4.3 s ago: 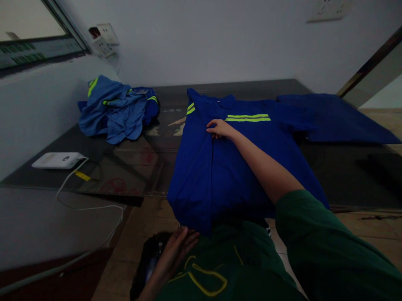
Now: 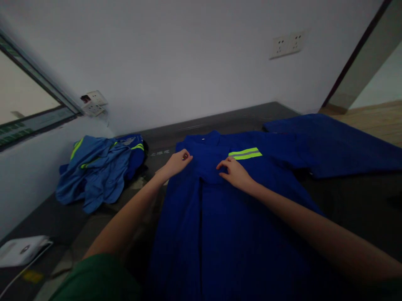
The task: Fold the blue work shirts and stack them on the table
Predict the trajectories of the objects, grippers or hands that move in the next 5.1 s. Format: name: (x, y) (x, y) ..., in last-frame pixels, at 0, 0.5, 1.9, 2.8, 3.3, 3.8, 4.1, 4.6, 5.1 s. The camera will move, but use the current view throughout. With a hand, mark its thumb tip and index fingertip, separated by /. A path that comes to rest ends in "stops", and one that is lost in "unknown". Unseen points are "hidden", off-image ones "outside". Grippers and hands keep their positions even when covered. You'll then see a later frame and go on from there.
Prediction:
dark blue work shirt with neon stripes: (219, 205) (218, 209) (220, 214) (220, 213) (221, 213) (221, 213) (219, 211) (222, 206) (220, 207)
left hand: (191, 157)/(189, 159) (197, 184)/(196, 189) (202, 182)/(204, 180) (201, 177)/(202, 178) (203, 178)/(204, 169) (193, 175)/(197, 170) (189, 178)/(195, 172) (188, 175)/(193, 171) (192, 178)/(197, 176)
right hand: (221, 174)/(216, 170) (206, 188)/(203, 181) (213, 191)/(204, 189) (210, 190)/(204, 185) (211, 186)/(208, 183) (207, 183)/(206, 182) (195, 183)/(196, 176) (195, 176)/(196, 175) (197, 178)/(205, 175)

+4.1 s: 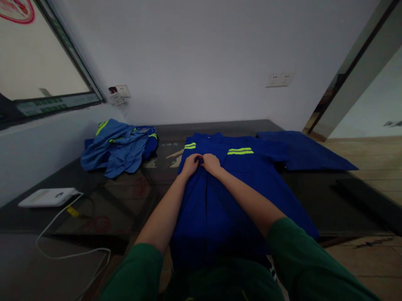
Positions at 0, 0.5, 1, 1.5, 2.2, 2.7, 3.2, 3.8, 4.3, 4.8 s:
left hand: (197, 161)/(202, 157) (197, 158)/(201, 157) (200, 161)/(203, 161) (206, 162)/(207, 163) (206, 169)/(205, 163) (202, 165)/(203, 159) (196, 159)/(200, 156) (194, 158)/(199, 155) (201, 161)/(203, 162) (201, 160)/(201, 158)
right hand: (202, 165)/(203, 160) (202, 161)/(202, 161) (204, 161)/(209, 161) (213, 166)/(214, 166) (214, 165)/(213, 165) (212, 164)/(210, 164) (201, 161)/(205, 163) (204, 163)/(207, 161) stops

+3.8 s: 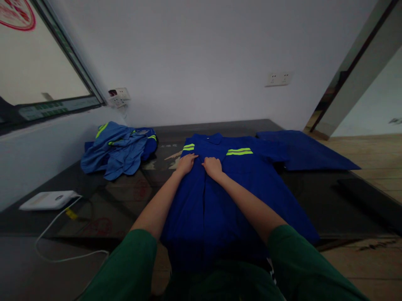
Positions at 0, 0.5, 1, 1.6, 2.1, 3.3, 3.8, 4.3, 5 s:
dark blue work shirt with neon stripes: (217, 188) (217, 188) (216, 188) (217, 188) (219, 190) (217, 186) (224, 184) (231, 180) (205, 184)
left hand: (193, 159)/(198, 156) (200, 163)/(201, 163) (200, 162)/(200, 160) (200, 163)/(201, 155) (206, 173)/(209, 164) (210, 157)/(209, 152) (270, 160)/(270, 148) (243, 135)/(245, 135) (195, 154)/(193, 144)
right hand: (202, 164)/(205, 162) (203, 165)/(207, 165) (204, 165)/(207, 165) (205, 167)/(207, 166) (212, 175)/(209, 169) (323, 259)/(312, 248) (306, 260)/(298, 242) (291, 249)/(284, 221) (225, 288)/(208, 283)

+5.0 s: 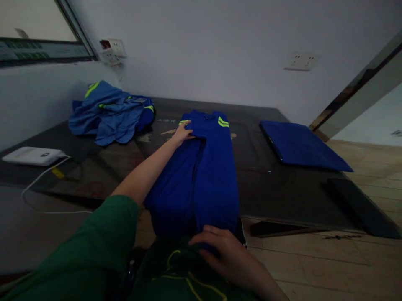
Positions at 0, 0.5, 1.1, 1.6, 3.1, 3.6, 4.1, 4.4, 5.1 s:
dark blue work shirt with neon stripes: (200, 163) (197, 164) (195, 164) (196, 163) (205, 156) (206, 158) stops
left hand: (193, 132)/(193, 121) (190, 135)/(195, 130) (189, 135)/(189, 123) (193, 172)/(199, 161) (177, 223)/(193, 214) (203, 209)/(211, 194) (203, 208)/(209, 203) (197, 205)/(206, 193) (198, 184)/(203, 170)
right hand: (204, 254)/(188, 247) (193, 256)/(179, 258) (219, 243)/(215, 248) (230, 228)/(224, 227) (220, 229)/(208, 225) (235, 217)/(226, 211) (215, 230)/(205, 229) (217, 238)/(207, 235) (232, 184)/(230, 172)

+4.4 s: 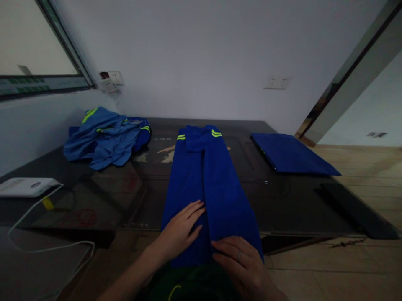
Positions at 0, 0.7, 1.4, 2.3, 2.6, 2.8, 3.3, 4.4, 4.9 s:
left hand: (199, 225)/(208, 211) (198, 201)/(202, 187) (191, 182)/(196, 177) (179, 145)/(181, 137) (197, 164)/(201, 160) (198, 164)/(200, 160) (198, 158)/(198, 159) (201, 173)/(201, 163) (202, 181)/(196, 183)
right hand: (224, 261)/(212, 258) (232, 199)/(229, 186) (234, 219)/(229, 209) (207, 162)/(200, 159) (205, 163)/(200, 159) (203, 162)/(201, 159) (203, 162)/(202, 157) (203, 159)/(202, 161) (203, 159)/(202, 161)

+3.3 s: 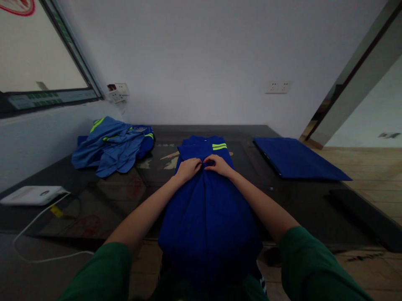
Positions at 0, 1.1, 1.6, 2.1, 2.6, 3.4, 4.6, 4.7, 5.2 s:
dark blue work shirt with neon stripes: (205, 191) (206, 191) (206, 191) (205, 191) (206, 191) (205, 192) (207, 183) stops
left hand: (200, 164)/(201, 165) (203, 180)/(203, 169) (204, 187)/(199, 190) (200, 181)/(202, 187) (205, 180)/(205, 166) (207, 181)/(207, 169) (209, 172)/(213, 166) stops
right hand: (205, 168)/(204, 163) (206, 165)/(204, 167) (205, 165)/(205, 167) (204, 166)/(203, 167) (205, 164)/(203, 165) (206, 165)/(202, 162) (223, 142)/(225, 143) (226, 142)/(227, 142) (221, 141)/(223, 138)

